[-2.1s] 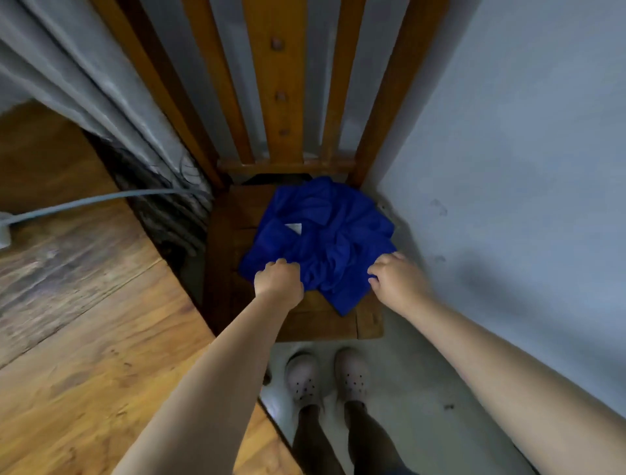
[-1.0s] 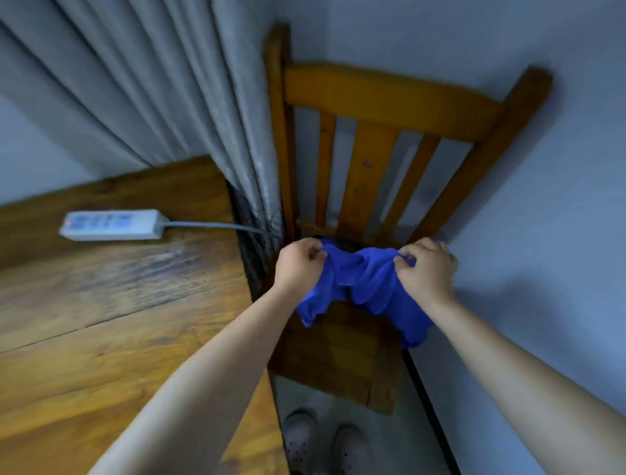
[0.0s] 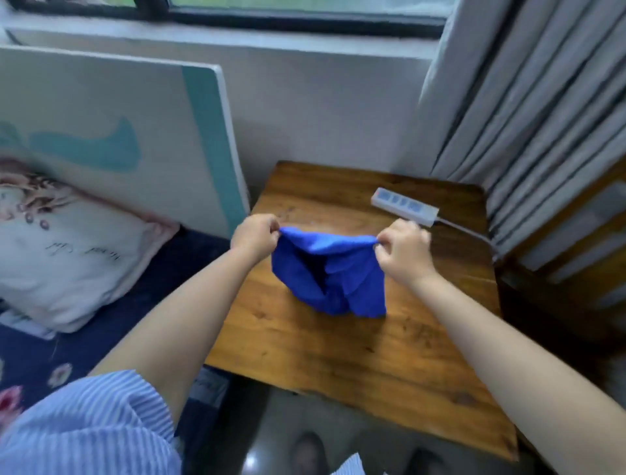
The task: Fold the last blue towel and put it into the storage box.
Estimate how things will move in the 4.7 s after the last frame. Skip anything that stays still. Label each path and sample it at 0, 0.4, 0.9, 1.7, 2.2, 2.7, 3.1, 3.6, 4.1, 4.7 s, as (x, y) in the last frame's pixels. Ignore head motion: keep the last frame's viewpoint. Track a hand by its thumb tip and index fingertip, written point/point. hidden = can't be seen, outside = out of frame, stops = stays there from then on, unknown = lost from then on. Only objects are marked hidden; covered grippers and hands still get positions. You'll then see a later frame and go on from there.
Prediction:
blue towel: (331, 271) (311, 302) (308, 304) (314, 308) (340, 295) (348, 303) (348, 302) (350, 298) (319, 139) (319, 277)
left hand: (273, 230)/(277, 230) (264, 325)/(257, 333) (273, 326)/(277, 332) (269, 337)/(270, 332) (302, 299)/(299, 303) (296, 316)/(299, 317) (277, 311)/(281, 304) (281, 285)/(288, 286) (232, 67)/(241, 77) (247, 263)/(247, 268)
right hand: (377, 244)/(375, 249) (358, 296)/(361, 301) (327, 273)/(331, 282) (362, 291)/(362, 302) (404, 267)/(400, 268) (403, 287)/(404, 285) (392, 283)/(394, 286) (388, 258)/(385, 261) (427, 63)/(427, 51) (392, 315)/(394, 321)

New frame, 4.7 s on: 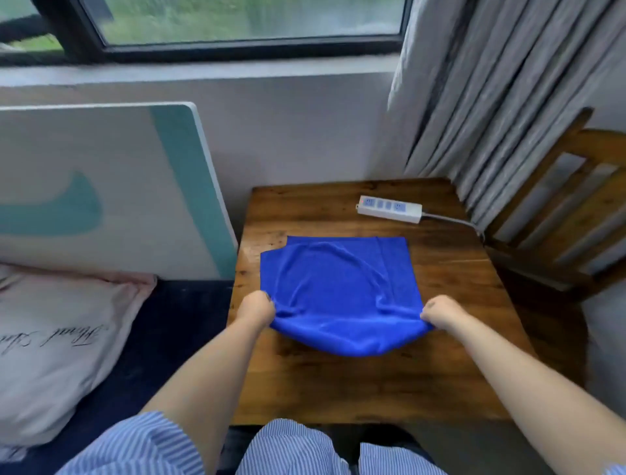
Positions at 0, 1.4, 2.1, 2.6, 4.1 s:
blue towel: (342, 296) (342, 305) (350, 301) (349, 290) (313, 196)
left hand: (267, 301)/(265, 306) (267, 261)/(266, 260) (296, 247)/(294, 249) (295, 248)/(294, 247) (191, 144)/(200, 137)
right hand: (426, 315)/(426, 320) (378, 254)/(375, 255) (410, 251)/(408, 254) (399, 253)/(398, 247) (438, 103)/(425, 98)

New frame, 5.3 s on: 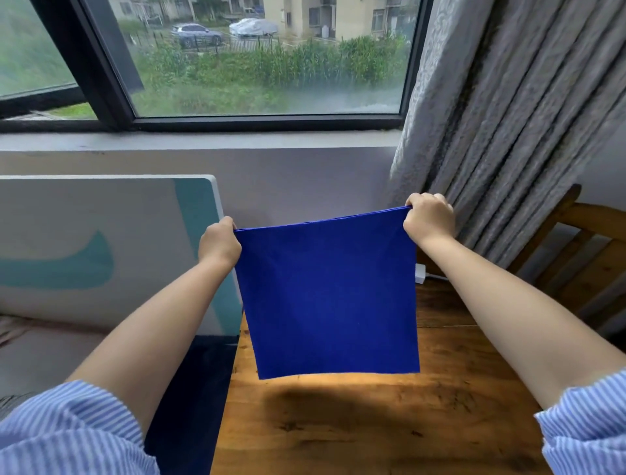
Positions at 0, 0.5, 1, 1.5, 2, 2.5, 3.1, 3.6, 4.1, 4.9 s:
blue towel: (333, 297) (324, 245) (323, 362) (322, 363) (325, 337) (327, 332) (323, 330) stops
left hand: (219, 237)/(229, 234) (228, 243)/(231, 241) (233, 413)/(235, 418) (240, 422)/(239, 422) (252, 316)/(257, 315) (261, 298)/(260, 301) (315, 311)/(308, 304) (310, 327)/(301, 310) (302, 345)/(287, 329) (324, 336)/(318, 318)
right hand: (420, 210)/(412, 203) (411, 224)/(405, 229) (411, 426)/(418, 434) (413, 430)/(411, 426) (392, 315)/(389, 310) (382, 296)/(380, 296) (322, 312)/(323, 300) (336, 337)/(342, 329) (376, 357)/(385, 343) (381, 337)/(381, 339)

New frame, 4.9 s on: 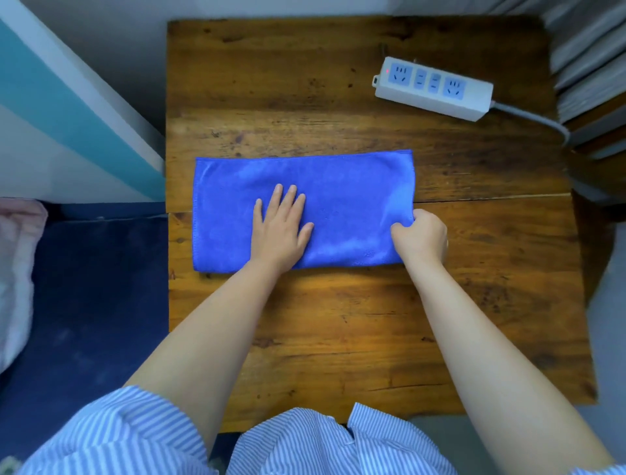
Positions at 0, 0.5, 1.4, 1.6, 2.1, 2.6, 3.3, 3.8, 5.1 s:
blue towel: (308, 209) (233, 204) (247, 211) (249, 212) (246, 209) (249, 205) (251, 215) (121, 368) outside
left hand: (309, 221)/(299, 189) (156, 272)/(159, 257) (193, 248)/(189, 256) (193, 249)/(192, 252) (234, 236)/(219, 203) (235, 237)/(220, 204) (216, 285)/(223, 260) (87, 427)/(88, 398) outside
right hand: (403, 225)/(404, 234) (207, 215)/(215, 223) (298, 269)/(292, 250) (302, 280)/(295, 248) (253, 213)/(255, 175) (280, 273)/(278, 259) (284, 253)/(284, 248) (178, 335)/(159, 314) outside

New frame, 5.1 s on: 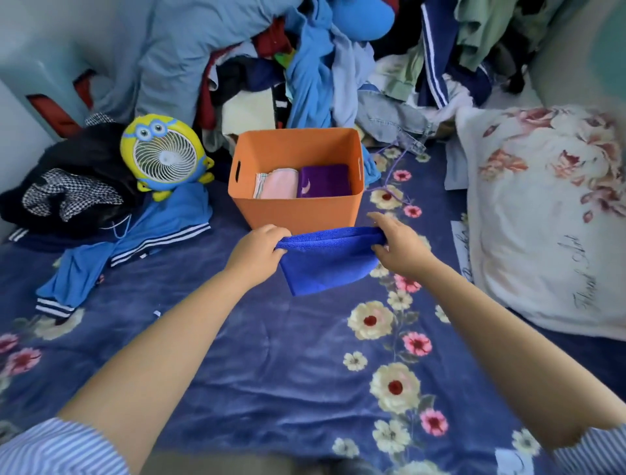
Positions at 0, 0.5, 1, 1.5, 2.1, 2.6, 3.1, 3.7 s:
blue towel: (330, 259) (309, 157) (307, 137) (275, 181) (278, 187) (275, 190) (274, 182) (274, 182)
left hand: (280, 244)/(288, 234) (270, 147)/(276, 140) (279, 131)/(275, 126) (254, 155)/(252, 149) (259, 173)/(261, 168) (273, 179)/(267, 167) (269, 177)/(266, 166) (285, 194)/(279, 202)
right hand: (376, 243)/(368, 213) (349, 146)/(341, 134) (334, 125)/(332, 117) (296, 166)/(295, 169) (293, 166)/(298, 165) (281, 183)/(285, 171) (291, 180)/(288, 172) (299, 78)/(292, 81)

